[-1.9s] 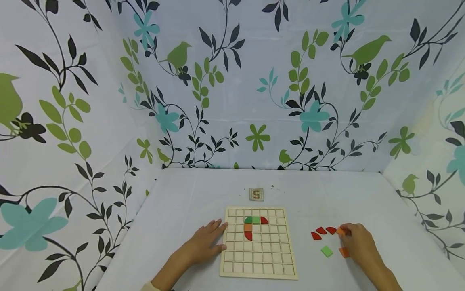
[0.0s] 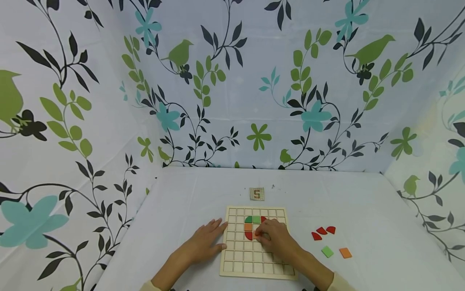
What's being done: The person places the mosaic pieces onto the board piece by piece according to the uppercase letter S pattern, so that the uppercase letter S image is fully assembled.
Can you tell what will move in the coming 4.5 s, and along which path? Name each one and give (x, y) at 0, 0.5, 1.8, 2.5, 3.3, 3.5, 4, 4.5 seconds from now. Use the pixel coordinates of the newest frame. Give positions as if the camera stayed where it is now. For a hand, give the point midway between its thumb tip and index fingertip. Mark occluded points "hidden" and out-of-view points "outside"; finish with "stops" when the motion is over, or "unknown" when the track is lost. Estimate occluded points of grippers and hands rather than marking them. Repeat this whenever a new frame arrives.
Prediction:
red quarter-circle mosaic tile: (331, 230) (331, 230) (331, 229) (332, 229) (323, 217) (315, 216) (278, 224) (267, 235)
right hand: (252, 237) (252, 239) (322, 228) (324, 230) (317, 218) (308, 217) (272, 226) (261, 239)

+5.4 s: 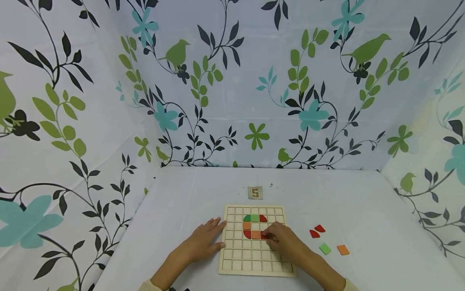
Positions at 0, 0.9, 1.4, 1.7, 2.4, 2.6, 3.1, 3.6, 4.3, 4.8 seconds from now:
light green square mosaic tile: (325, 249) (325, 249) (325, 249) (325, 249) (325, 249) (323, 247) (315, 244) (293, 233) (264, 246) (263, 245)
right hand: (260, 238) (310, 231) (308, 234) (305, 234) (315, 249) (314, 248) (306, 246) (283, 236) (258, 251) (259, 248)

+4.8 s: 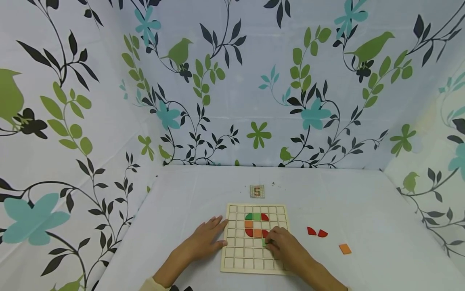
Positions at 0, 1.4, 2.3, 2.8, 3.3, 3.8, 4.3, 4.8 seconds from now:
red quarter-circle mosaic tile: (323, 234) (323, 234) (322, 234) (321, 230) (324, 227) (285, 237) (268, 253) (267, 253)
right hand: (261, 246) (263, 243) (316, 236) (313, 233) (316, 229) (278, 239) (261, 255) (261, 255)

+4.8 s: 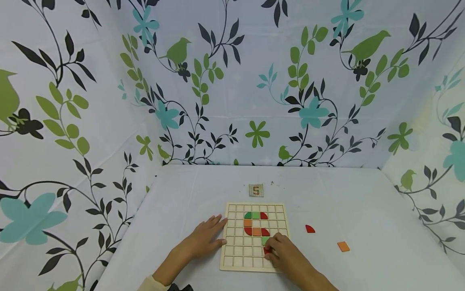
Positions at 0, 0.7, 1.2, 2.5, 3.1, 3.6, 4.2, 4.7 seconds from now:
orange square mosaic tile: (343, 247) (343, 247) (343, 247) (343, 245) (343, 243) (327, 227) (287, 225) (261, 246)
right hand: (261, 253) (261, 253) (261, 253) (336, 242) (337, 242) (321, 226) (280, 225) (254, 246)

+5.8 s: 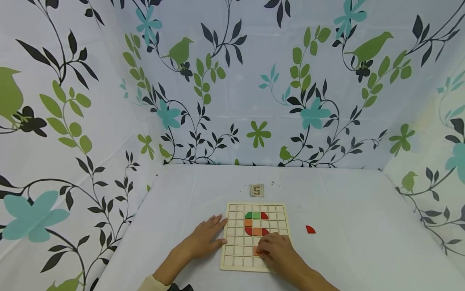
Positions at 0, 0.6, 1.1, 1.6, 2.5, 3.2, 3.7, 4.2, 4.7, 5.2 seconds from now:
red quarter-circle mosaic tile: (310, 230) (310, 230) (307, 228) (307, 226) (296, 221) (263, 226) (247, 251) (247, 251) (247, 250) hidden
right hand: (255, 251) (300, 229) (304, 227) (300, 227) (290, 223) (258, 230) (239, 252) stops

